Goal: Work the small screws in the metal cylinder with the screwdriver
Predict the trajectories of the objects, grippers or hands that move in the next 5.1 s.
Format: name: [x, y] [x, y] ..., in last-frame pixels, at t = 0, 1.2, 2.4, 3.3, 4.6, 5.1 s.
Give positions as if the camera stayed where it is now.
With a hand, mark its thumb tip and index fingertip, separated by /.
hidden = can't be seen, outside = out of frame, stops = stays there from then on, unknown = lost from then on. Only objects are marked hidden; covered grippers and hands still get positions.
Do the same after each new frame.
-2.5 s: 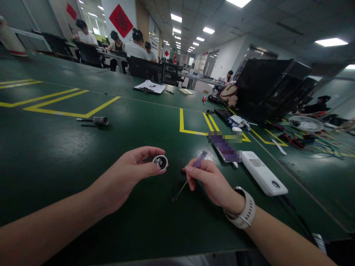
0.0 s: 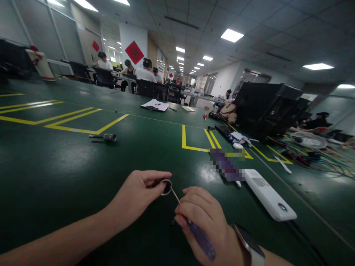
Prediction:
hollow metal cylinder: [165, 187] [165, 173] [167, 175] [166, 177] stops
purple-handled screwdriver: [190, 222] [193, 191] [186, 195] [193, 216] [193, 201] [189, 205]
left hand: [171, 185]/[176, 175] [170, 180]/[167, 167] [169, 177]/[167, 169] [169, 177]/[169, 170] [173, 182]/[172, 173] [172, 179]/[172, 171]
right hand: [181, 222]/[172, 217] [186, 190]/[189, 201] [180, 196]/[178, 204] [185, 218]/[179, 215] [184, 201]/[178, 204] [181, 206]/[172, 202]

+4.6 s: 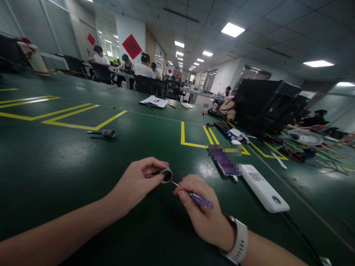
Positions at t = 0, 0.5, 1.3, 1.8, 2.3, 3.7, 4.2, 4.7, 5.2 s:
hollow metal cylinder: [166, 176] [166, 173] [165, 174] [165, 173] [165, 171] [164, 178] [162, 178] [151, 147] [150, 141]
purple-handled screwdriver: [190, 194] [186, 198] [185, 199] [185, 199] [184, 200] [184, 204] [183, 204] [178, 180] [169, 146]
left hand: [171, 176]/[170, 168] [170, 173]/[170, 166] [169, 173]/[169, 167] [168, 174]/[169, 166] [169, 173]/[168, 164] [166, 176]/[168, 169] [165, 175]/[167, 171] [153, 146]/[155, 141] [152, 145]/[153, 138]
right hand: [181, 194]/[175, 197] [179, 198]/[170, 194] [178, 199]/[170, 195] [179, 201]/[171, 198] [178, 201]/[170, 198] [177, 205]/[168, 199] [177, 207]/[167, 200] [170, 181]/[166, 183] [176, 138]/[170, 144]

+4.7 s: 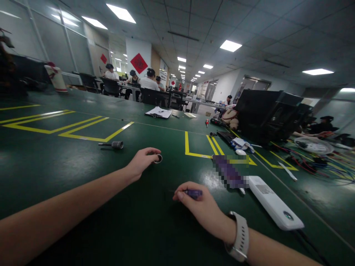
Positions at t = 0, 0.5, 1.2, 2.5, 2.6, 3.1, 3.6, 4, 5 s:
hollow metal cylinder: [158, 158] [157, 152] [155, 157] [153, 156] [153, 157] [154, 156] [154, 157] [155, 163] [151, 169]
purple-handled screwdriver: [186, 192] [175, 156] [171, 161] [166, 158] [166, 158] [166, 158] [167, 159] [172, 161] [171, 170]
left hand: [161, 157]/[161, 152] [159, 156]/[160, 149] [161, 158]/[157, 159] [161, 159]/[157, 159] [161, 158]/[157, 159] [162, 158]/[156, 159] [161, 159]/[156, 160] [161, 167]/[159, 164] [155, 170]/[153, 171]
right hand: [178, 193]/[174, 195] [182, 149]/[177, 154] [165, 162]/[166, 162] [170, 155]/[166, 158] [170, 155]/[167, 157] [169, 157]/[166, 159] [169, 157]/[166, 160] [168, 154]/[167, 162] [165, 168]/[162, 173]

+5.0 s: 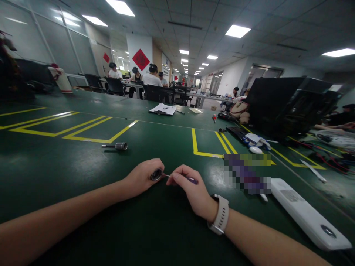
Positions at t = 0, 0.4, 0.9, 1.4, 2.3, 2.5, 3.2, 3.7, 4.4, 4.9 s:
left hand: [162, 175]/[159, 177] [163, 175]/[159, 178] [162, 174]/[159, 178] [162, 176]/[160, 179] [160, 178]/[161, 180] [163, 177]/[161, 179] [163, 177]/[161, 179] [162, 178]/[161, 179] [166, 181]/[161, 180] [163, 179]/[161, 180]
right hand: [173, 175]/[171, 181] [177, 169]/[173, 177] [176, 168]/[171, 177] [178, 169]/[175, 177] [179, 170]/[178, 179] [180, 171]/[179, 181] [180, 169]/[181, 182] [178, 166]/[184, 181] [177, 168]/[181, 184] [182, 171]/[182, 187]

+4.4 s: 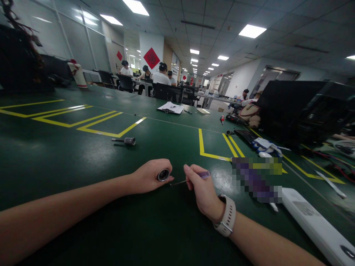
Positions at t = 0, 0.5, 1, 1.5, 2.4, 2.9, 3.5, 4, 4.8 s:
purple-handled screwdriver: [191, 179] [193, 181] [179, 187] [183, 173] [181, 173] [187, 175] [191, 177] [184, 177] [181, 180]
left hand: [173, 179]/[168, 177] [169, 176]/[167, 177] [166, 172]/[165, 175] [167, 170]/[165, 173] [165, 171]/[167, 175] stops
right hand: [185, 166]/[188, 183] [190, 170]/[189, 186] [173, 187]/[171, 193] [181, 170]/[177, 176] [183, 169]/[178, 175] [186, 170]/[184, 176] [184, 171]/[184, 179] [179, 178]/[175, 181] [176, 179]/[171, 184]

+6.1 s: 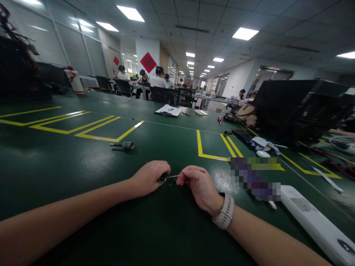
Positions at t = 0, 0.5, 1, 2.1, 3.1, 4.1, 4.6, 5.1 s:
hollow metal cylinder: [163, 177] [163, 174] [161, 168] [164, 161] [163, 163] [165, 165] [169, 173] [173, 203]
purple-handled screwdriver: [184, 175] [192, 176] [194, 174] [184, 173] [177, 180] [180, 179] [194, 184] [224, 185]
left hand: [164, 177]/[166, 180] [165, 175]/[166, 176] [170, 171]/[165, 167] [165, 168]/[170, 152] [166, 167]/[169, 157] [165, 171]/[172, 161] [170, 178]/[173, 165] [172, 215]/[181, 191]
right hand: [184, 173]/[181, 179] [190, 170]/[191, 178] [191, 163]/[193, 176] [181, 172]/[178, 177] [174, 183]/[168, 181] [175, 180]/[169, 180] [183, 176]/[184, 195] [214, 164]/[222, 196]

